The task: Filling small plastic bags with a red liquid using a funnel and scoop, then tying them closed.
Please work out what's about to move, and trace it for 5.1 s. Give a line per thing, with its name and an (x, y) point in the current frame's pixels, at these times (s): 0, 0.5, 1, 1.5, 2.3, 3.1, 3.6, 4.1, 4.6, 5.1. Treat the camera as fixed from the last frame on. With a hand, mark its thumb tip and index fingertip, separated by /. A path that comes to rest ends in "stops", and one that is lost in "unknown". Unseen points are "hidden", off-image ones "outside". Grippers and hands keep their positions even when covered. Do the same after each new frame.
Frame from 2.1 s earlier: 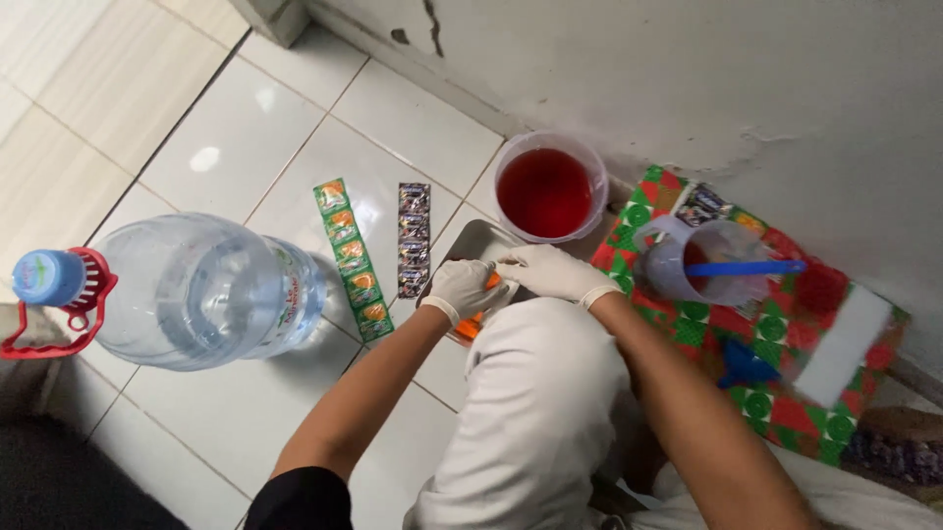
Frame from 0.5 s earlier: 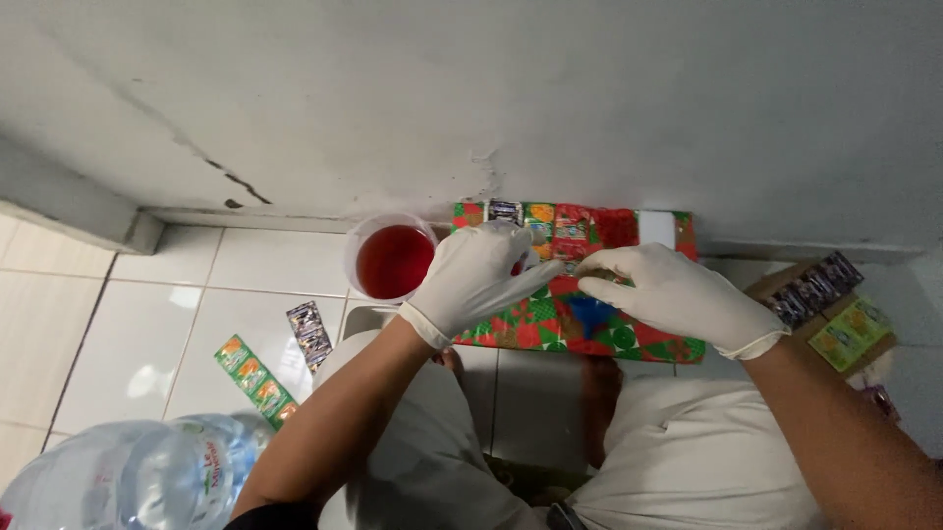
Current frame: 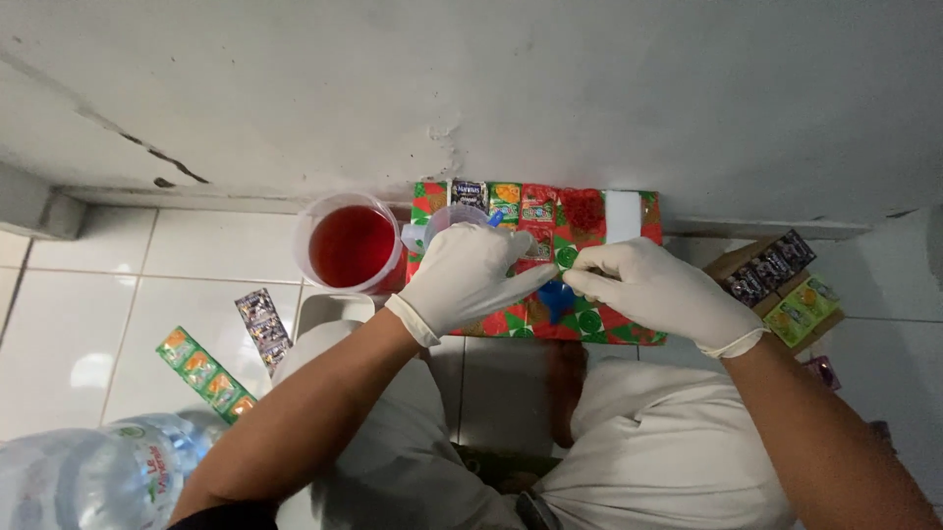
clear plastic bag: hidden hidden hidden (623, 250) (630, 255) (610, 227) (528, 244) (516, 249) (527, 245) (532, 242)
left hand: (548, 270)/(524, 262) (602, 266)/(562, 264) (649, 216)/(642, 237) (615, 255)/(617, 256) (614, 240)/(615, 244) (617, 180)/(623, 192) (501, 174)/(515, 178) (453, 229)/(467, 213) (425, 216)/(480, 224) (350, 208)/(481, 212)
right hand: (578, 273)/(589, 302) (596, 244)/(595, 276) (662, 208)/(641, 226) (635, 259)/(638, 258) (644, 278)/(643, 273) (620, 257)/(642, 208) (555, 246)/(551, 252) (588, 253)/(576, 252) (605, 236)/(597, 237) (607, 234)/(597, 236)

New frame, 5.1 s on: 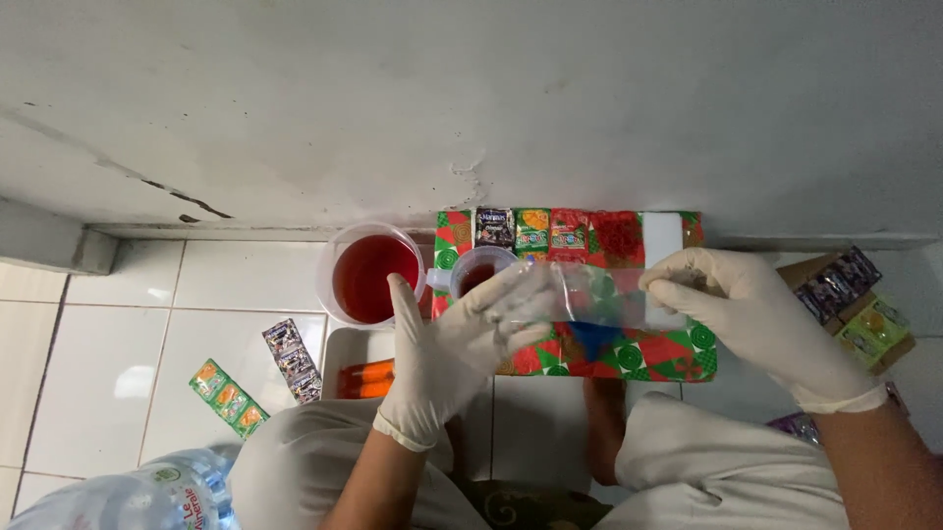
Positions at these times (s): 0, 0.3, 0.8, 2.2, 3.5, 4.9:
clear plastic bag: (578, 294) (589, 292) (588, 289) (565, 291) (552, 287) (570, 304)
left hand: (386, 273)/(524, 270) (370, 284)/(513, 257) (390, 285)/(499, 248) (478, 291)/(493, 263) (463, 283)/(468, 270) (499, 316)/(496, 302)
right hand: (662, 289)/(649, 288) (667, 286)/(651, 288) (669, 285)/(649, 285) (647, 283)/(629, 283) (644, 283)/(620, 274) (634, 293)/(606, 289)

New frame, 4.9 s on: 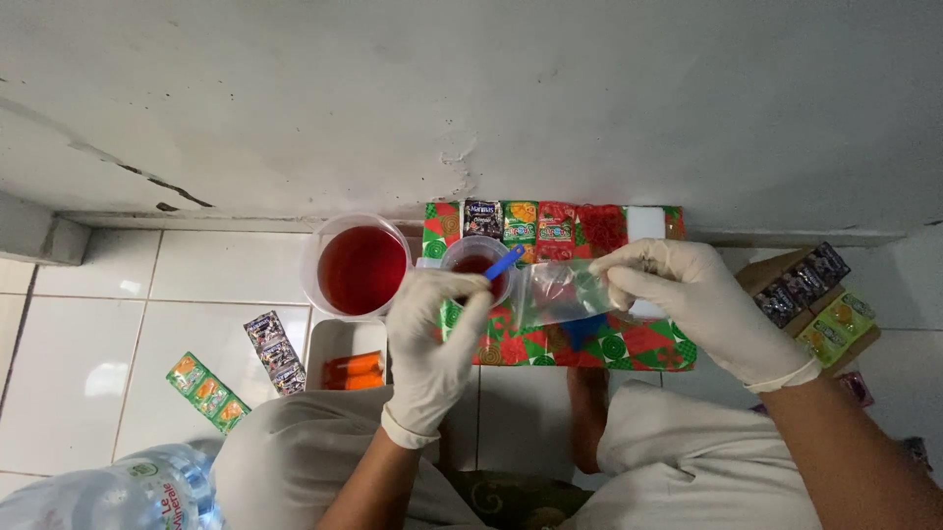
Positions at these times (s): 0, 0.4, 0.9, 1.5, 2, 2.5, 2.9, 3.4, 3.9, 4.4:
clear plastic bag: (557, 291) (560, 305) (546, 307) (554, 322) (545, 333) (548, 332) (552, 315) (565, 340) (545, 318) (541, 296)
left hand: (486, 302)/(484, 288) (562, 328)/(539, 298) (537, 307)/(534, 309) (546, 311)/(544, 317) (534, 309)/(553, 336) (543, 308)/(531, 347) (524, 297)/(529, 289) (556, 317)/(546, 302) (529, 296)/(528, 298) (514, 290)/(524, 282)
right hand: (619, 280)/(592, 276) (591, 288)/(567, 286) (588, 268)/(556, 277) (568, 309)/(556, 318) (550, 307)/(540, 300) (553, 303)/(548, 307) (564, 288)/(559, 299) (554, 299)/(544, 306) (560, 295)/(554, 293) (566, 287)/(555, 293)

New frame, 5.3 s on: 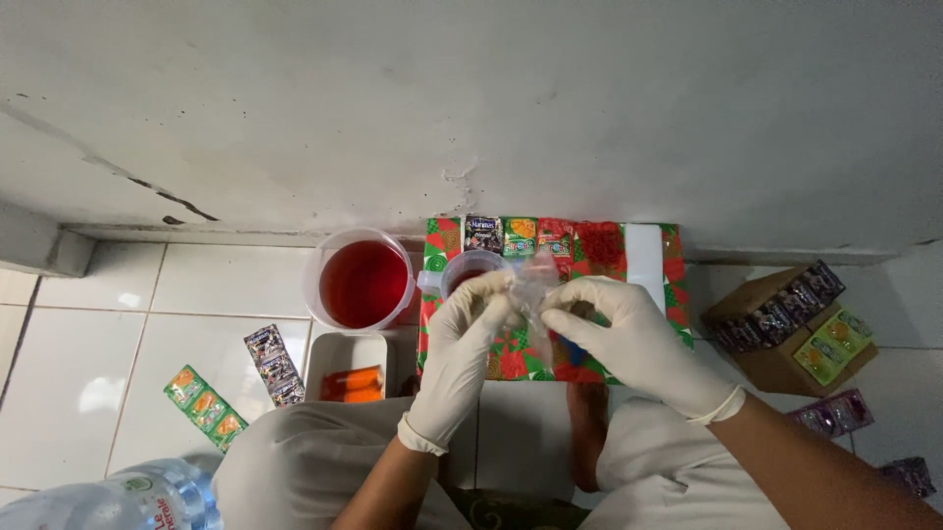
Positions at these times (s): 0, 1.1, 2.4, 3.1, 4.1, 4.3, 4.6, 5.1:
clear plastic bag: (533, 299) (529, 292) (532, 272) (526, 268) (529, 269) (526, 261) (532, 257) (501, 295)
left hand: (510, 300)/(512, 294) (522, 298)/(524, 309) (542, 321)/(538, 314) (515, 298)/(519, 310) (537, 311)/(529, 312) (546, 316)/(540, 314) (517, 301)/(520, 313) (523, 302)/(525, 303)
right hand: (547, 317)/(544, 311) (552, 317)/(544, 307) (566, 291)/(550, 289) (551, 306)/(542, 304) (552, 307)/(539, 302) (554, 303)/(539, 304) (557, 312)/(536, 311) (543, 347)/(536, 357)

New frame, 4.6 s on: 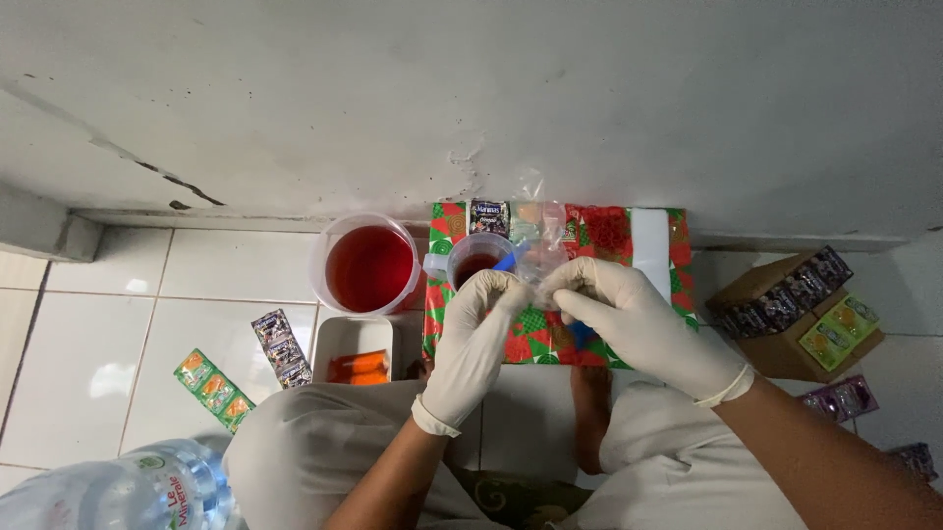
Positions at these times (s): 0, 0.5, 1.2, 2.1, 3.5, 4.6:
clear plastic bag: (538, 243) (506, 282) (499, 305) (516, 360) (538, 357) (599, 292)
left hand: (523, 287)/(525, 299) (529, 288)/(531, 289) (498, 270)/(496, 285) (530, 296)/(530, 317) (535, 291)/(547, 322) (593, 380)/(593, 362)
right hand: (563, 299)/(542, 297) (549, 334)/(542, 344) (551, 362)/(543, 371) (543, 335)/(535, 294) (571, 290)/(567, 318) (639, 226)/(625, 242)

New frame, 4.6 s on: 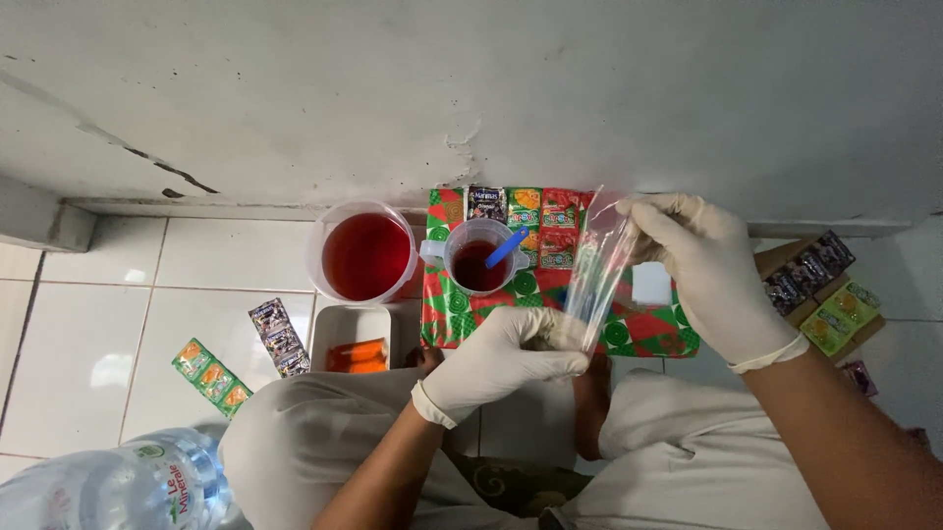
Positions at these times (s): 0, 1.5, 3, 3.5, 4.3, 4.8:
clear plastic bag: (597, 275) (603, 303) (580, 332) (562, 302) (535, 337) (558, 296)
left hand: (591, 364)/(591, 346) (591, 396)/(577, 407) (575, 321)/(569, 325) (550, 287)/(551, 292) (520, 255)/(519, 256) (534, 229)/(529, 251)
right hand: (638, 207)/(624, 224) (589, 236)/(581, 283) (584, 241)/(565, 273) (585, 247)/(568, 253) (569, 252)/(555, 261) (575, 212)/(564, 225)

